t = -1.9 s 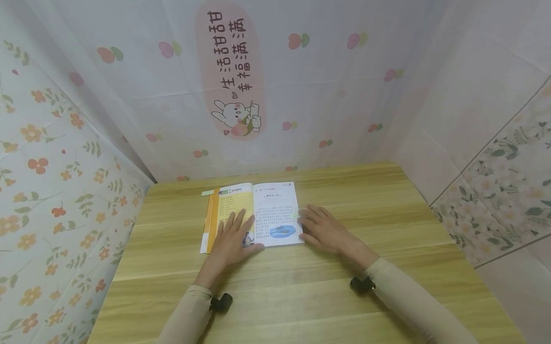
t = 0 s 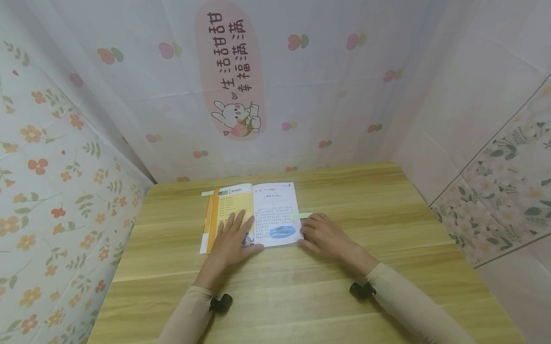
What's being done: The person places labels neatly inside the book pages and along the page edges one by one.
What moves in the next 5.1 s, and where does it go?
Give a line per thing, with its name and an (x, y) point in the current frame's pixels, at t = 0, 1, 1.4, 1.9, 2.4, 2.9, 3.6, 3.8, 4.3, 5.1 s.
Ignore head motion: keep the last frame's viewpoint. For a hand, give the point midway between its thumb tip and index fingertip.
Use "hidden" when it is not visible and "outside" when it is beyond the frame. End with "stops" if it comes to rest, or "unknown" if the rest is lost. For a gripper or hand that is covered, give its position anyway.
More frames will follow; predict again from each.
left hand: (261, 232) (261, 231) (261, 231) (260, 231) (256, 227) (251, 222) (247, 220) (248, 221) (249, 222) (253, 229)
right hand: (304, 241) (303, 238) (300, 235) (296, 229) (289, 228) (282, 231) (270, 233) (267, 234) (265, 233) (260, 239)

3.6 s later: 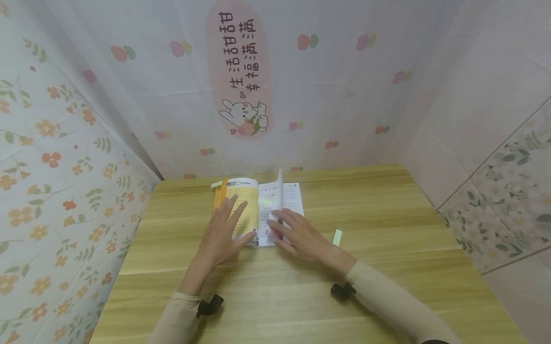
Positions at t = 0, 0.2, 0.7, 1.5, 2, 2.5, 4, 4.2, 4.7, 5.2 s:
left hand: (252, 219) (253, 220) (254, 220) (258, 228) (257, 231) (261, 232) (267, 232) (267, 232) unknown
right hand: (275, 232) (272, 233) (270, 232) (264, 238) (263, 245) (269, 247) (302, 240) (310, 237) (329, 236) (338, 237)

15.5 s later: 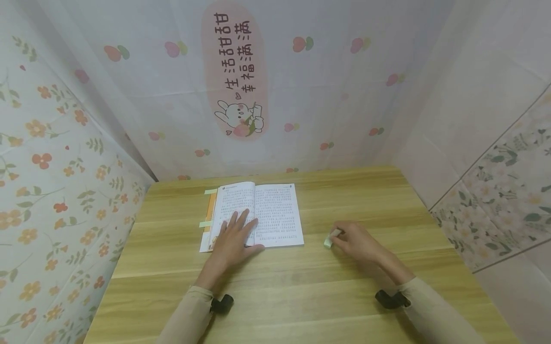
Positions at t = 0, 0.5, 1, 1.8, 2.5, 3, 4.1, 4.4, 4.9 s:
light green sticky label: (333, 233) (329, 230) (324, 228) (314, 220) (311, 212) (307, 208) (300, 201) stops
right hand: (334, 241) (329, 232) (325, 229) (314, 221) (308, 216) (305, 211) (299, 203) stops

